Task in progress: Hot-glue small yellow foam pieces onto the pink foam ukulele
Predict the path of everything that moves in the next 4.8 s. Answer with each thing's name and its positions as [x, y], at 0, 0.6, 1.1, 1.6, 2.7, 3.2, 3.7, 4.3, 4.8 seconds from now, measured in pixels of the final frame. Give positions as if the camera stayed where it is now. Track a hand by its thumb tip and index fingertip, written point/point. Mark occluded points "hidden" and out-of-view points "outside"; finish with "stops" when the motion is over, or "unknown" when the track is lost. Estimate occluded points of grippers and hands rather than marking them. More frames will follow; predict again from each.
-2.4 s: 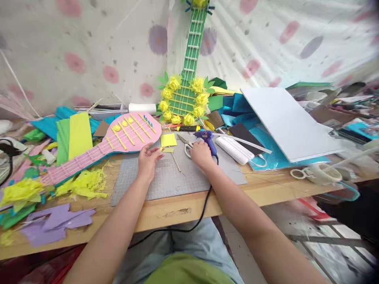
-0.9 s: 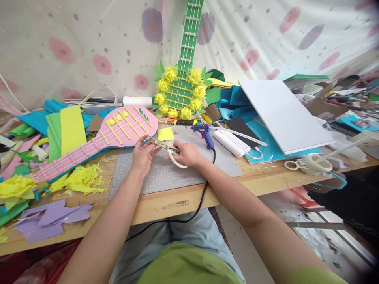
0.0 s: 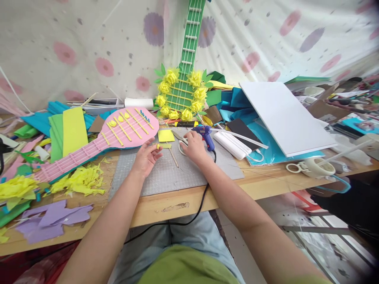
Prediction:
pink foam ukulele: [105, 139] [105, 139] [105, 139] [105, 139] [105, 137] [136, 140] [140, 142] stops
small yellow foam piece: [158, 147] [164, 148] [163, 145] [164, 145] [176, 140] [184, 133] [178, 138] [176, 134] [173, 135]
left hand: [157, 145]/[154, 139] [164, 148]/[162, 142] [162, 147]/[162, 142] [164, 148]/[163, 143] [112, 147]/[102, 130] [139, 155]/[136, 136] [147, 149]/[143, 133] [179, 134]/[176, 134] [175, 136]/[169, 131]
right hand: [180, 142]/[181, 139] [165, 148]/[164, 150] [165, 148]/[163, 149] [167, 147]/[165, 148] [177, 141]/[177, 142] [185, 135]/[185, 136] [179, 138]/[180, 140] [176, 136]/[176, 137] [174, 135]/[174, 136]

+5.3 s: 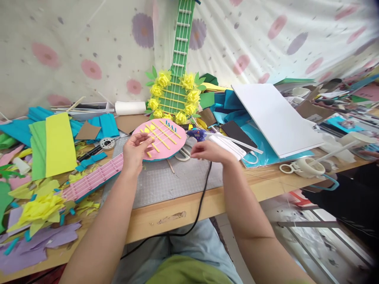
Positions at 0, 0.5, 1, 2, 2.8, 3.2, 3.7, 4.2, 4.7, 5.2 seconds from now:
blue hot glue gun: [198, 135] [199, 134] [199, 127] [180, 141] [180, 140] [180, 141] [180, 141] [194, 131] stops
small yellow foam piece: [149, 136] [142, 136] [144, 140] [141, 141] [150, 144] [151, 144] [152, 145] [151, 153] stops
left hand: [155, 139]/[148, 135] [145, 143]/[140, 136] [144, 148]/[145, 139] [144, 146]/[140, 136] [151, 145]/[146, 140] [151, 145]/[147, 141] [153, 147]/[148, 141] [148, 152]/[154, 141] [150, 151]/[156, 146] [149, 153]/[156, 147]
right hand: [190, 157]/[192, 158] [194, 141]/[197, 142] [195, 131]/[195, 138] [175, 147]/[176, 147] [175, 146]/[180, 151] [175, 146]/[181, 153] [175, 146]/[180, 152] [189, 133]/[191, 142] stops

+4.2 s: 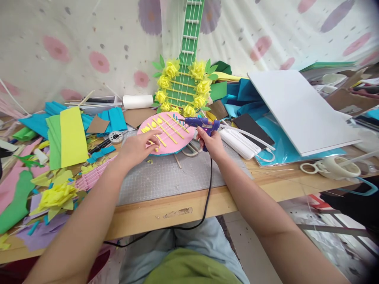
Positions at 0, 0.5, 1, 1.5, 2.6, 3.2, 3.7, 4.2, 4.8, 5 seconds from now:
blue hot glue gun: [203, 125] [208, 123] [206, 124] [205, 124] [205, 124] [204, 125] [203, 125] [204, 124] [217, 120] [217, 122]
small yellow foam piece: hidden hidden hidden hidden hidden hidden hidden hidden [154, 134] [145, 129]
left hand: [155, 146]/[161, 135] [156, 146]/[163, 140] [156, 147]/[163, 141] [157, 147]/[163, 140] [160, 144]/[164, 138] [158, 147]/[165, 139] [158, 147]/[165, 142] [160, 149]/[166, 140] [153, 139]/[154, 132] [144, 135]/[146, 127]
right hand: [198, 127]/[199, 137] [202, 124]/[203, 133] [199, 125]/[202, 135] [198, 126]/[201, 137] [198, 126]/[200, 137] [197, 126]/[199, 136] [197, 127]/[199, 137] [198, 127]/[199, 138] [210, 122]/[209, 130] [210, 125]/[212, 128]

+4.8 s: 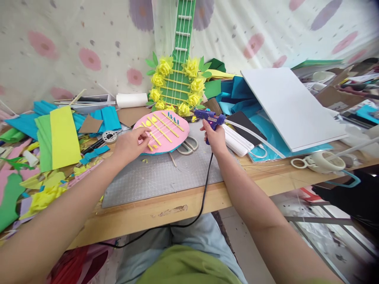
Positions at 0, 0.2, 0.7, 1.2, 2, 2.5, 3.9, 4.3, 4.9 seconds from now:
blue hot glue gun: [210, 118] [211, 120] [205, 126] [205, 128] [205, 127] [204, 126] [206, 120] [187, 119] [180, 131]
small yellow foam piece: [147, 133] [138, 128] [121, 127] [128, 124] [138, 123] [140, 124] [136, 121] [144, 122] [146, 127]
left hand: [147, 138]/[148, 131] [138, 134]/[140, 126] [123, 130]/[124, 126] [130, 124]/[127, 129] [142, 126]/[137, 123] [142, 126]/[140, 124] [138, 123]/[130, 115] [146, 125]/[140, 120] [148, 128]/[139, 123]
right hand: [203, 120]/[203, 128] [204, 123]/[206, 126] [200, 132]/[205, 131] [202, 137]/[209, 136] [201, 134]/[204, 134] [200, 133]/[203, 133] [199, 124]/[201, 126] [182, 124]/[185, 133] [173, 137]/[176, 139]

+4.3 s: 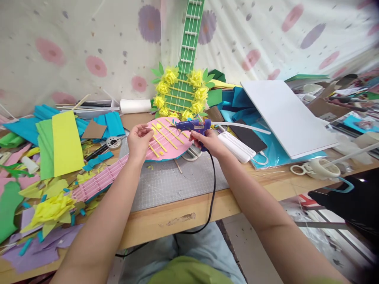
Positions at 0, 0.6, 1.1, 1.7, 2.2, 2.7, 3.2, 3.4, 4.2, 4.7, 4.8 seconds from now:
blue hot glue gun: [195, 127] [187, 138] [184, 140] [185, 140] [185, 139] [185, 140] [193, 133] [207, 127] [213, 124] stops
small yellow foam piece: [152, 129] [154, 134] [155, 135] [156, 135] [156, 134] [156, 135] [157, 134] [156, 136] [161, 145] [162, 148] [162, 148]
left hand: [154, 132]/[147, 127] [156, 135]/[146, 130] [157, 137]/[148, 131] [159, 137]/[150, 131] [159, 137]/[149, 131] [159, 137]/[150, 131] [160, 138]/[151, 131] [159, 140]/[153, 131] [159, 147]/[164, 139] [163, 149]/[164, 142] [163, 149]/[165, 142]
right hand: [191, 132]/[191, 140] [181, 144]/[182, 145] [179, 146]/[183, 148] [179, 146]/[181, 145] [179, 146]/[180, 145] [179, 146]/[181, 145] [187, 139]/[190, 142] [199, 130]/[202, 139] [205, 126]/[207, 136] stops

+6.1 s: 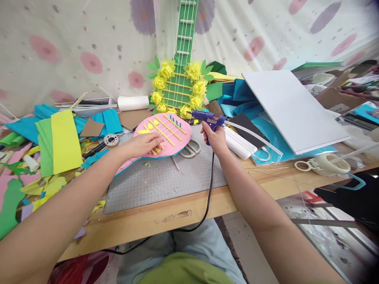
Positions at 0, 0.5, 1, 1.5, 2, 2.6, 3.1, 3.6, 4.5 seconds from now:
blue hot glue gun: [210, 119] [209, 119] [210, 120] [202, 125] stops
left hand: [166, 140]/[163, 146] [165, 144]/[163, 143] [154, 150]/[156, 133] [145, 162]/[142, 126] [151, 151]/[138, 127] [157, 142]/[168, 137] [155, 144]/[168, 138] [157, 145]/[168, 137] [147, 140]/[151, 127]
right hand: [202, 121]/[204, 132] [202, 121]/[204, 132] [202, 120]/[203, 130] [198, 124]/[196, 130] stops

